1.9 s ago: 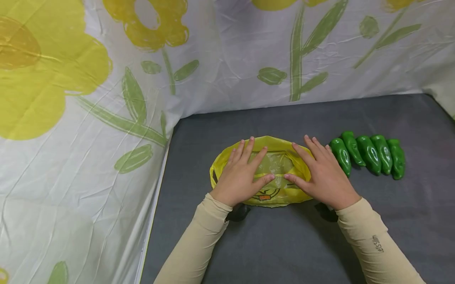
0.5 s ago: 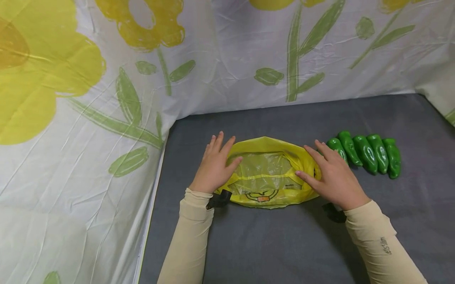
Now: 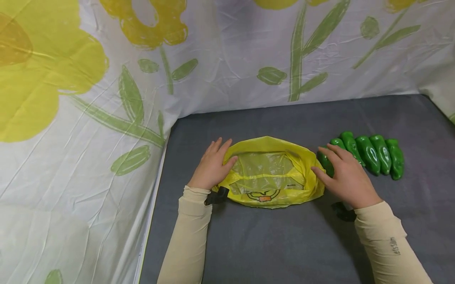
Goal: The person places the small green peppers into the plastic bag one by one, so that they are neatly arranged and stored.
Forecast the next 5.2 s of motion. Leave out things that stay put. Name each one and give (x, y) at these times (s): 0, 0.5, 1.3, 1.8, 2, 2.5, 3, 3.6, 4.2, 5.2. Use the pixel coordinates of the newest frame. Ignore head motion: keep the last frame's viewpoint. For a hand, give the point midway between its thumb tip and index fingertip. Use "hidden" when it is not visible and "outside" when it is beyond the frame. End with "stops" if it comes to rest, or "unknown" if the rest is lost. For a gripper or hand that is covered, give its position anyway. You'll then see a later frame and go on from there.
small green pepper: (326, 163) (327, 160) (325, 160) (328, 157) (328, 155) (313, 159) (296, 163) (293, 168) (289, 169) (291, 172)
right hand: (311, 159) (322, 159) (319, 162) (325, 160) (324, 159) (310, 161) (294, 164) (291, 167) (288, 169) (300, 160)

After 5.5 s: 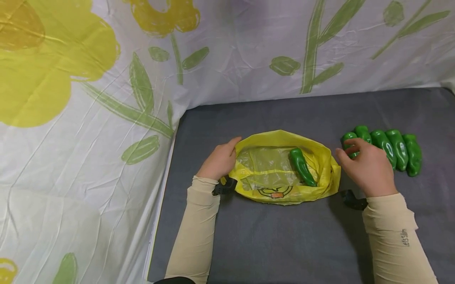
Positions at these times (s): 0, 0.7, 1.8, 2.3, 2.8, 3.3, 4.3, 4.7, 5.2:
small green pepper: (350, 145) (350, 145) (345, 148) (340, 150) (346, 150) (347, 148) (304, 153) (292, 154) (291, 157)
right hand: (334, 146) (354, 144) (345, 149) (339, 151) (345, 151) (347, 148) (301, 152) (291, 155) (288, 159)

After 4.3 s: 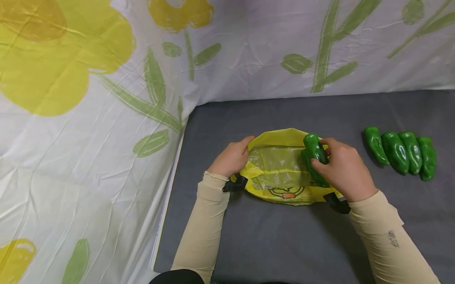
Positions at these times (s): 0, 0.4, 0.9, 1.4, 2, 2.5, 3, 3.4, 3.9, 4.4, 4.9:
small green pepper: (316, 151) (304, 153) (301, 156) (301, 160) (306, 164) stops
right hand: (311, 151) (301, 154) (297, 159) (296, 163) (303, 171) (308, 164) (323, 148) (341, 141) (362, 136) (369, 141) (371, 141)

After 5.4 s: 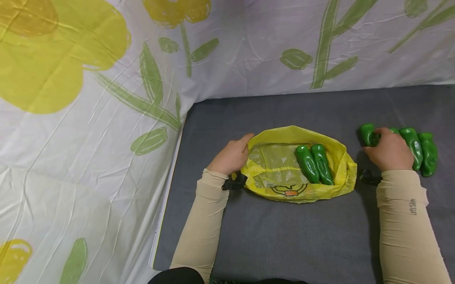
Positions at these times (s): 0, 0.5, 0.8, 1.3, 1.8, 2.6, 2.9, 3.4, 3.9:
small green pepper: (370, 136) (365, 139) (363, 139) (362, 140) (358, 138) (338, 142) (324, 148) (305, 156) (296, 159)
right hand: (366, 139) (361, 140) (359, 140) (362, 137) (358, 133) (334, 139) (320, 146) (299, 153) (291, 159)

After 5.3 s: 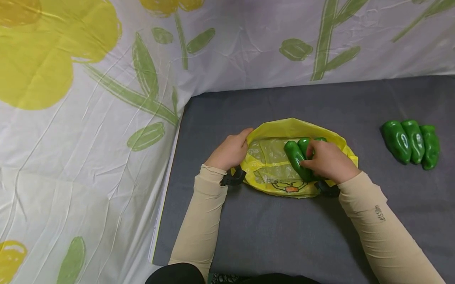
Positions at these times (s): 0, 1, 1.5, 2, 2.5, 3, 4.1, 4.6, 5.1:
small green pepper: (396, 141) (396, 141) (396, 141) (396, 141) (396, 141) (399, 138) (365, 134) (360, 134) (366, 129)
right hand: (299, 162) (321, 140) (353, 134) (379, 133) (397, 134) (397, 137) (363, 137) (359, 136) (363, 129)

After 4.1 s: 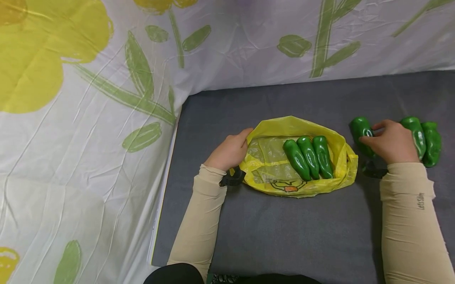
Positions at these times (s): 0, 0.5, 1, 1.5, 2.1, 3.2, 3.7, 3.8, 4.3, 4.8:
small green pepper: (363, 136) (360, 136) (364, 131) (351, 130) (322, 137) (286, 153) (283, 158) stops
right hand: (363, 134) (359, 134) (363, 127) (347, 125) (319, 134) (283, 155) (279, 159) (279, 160) (284, 160) (286, 161)

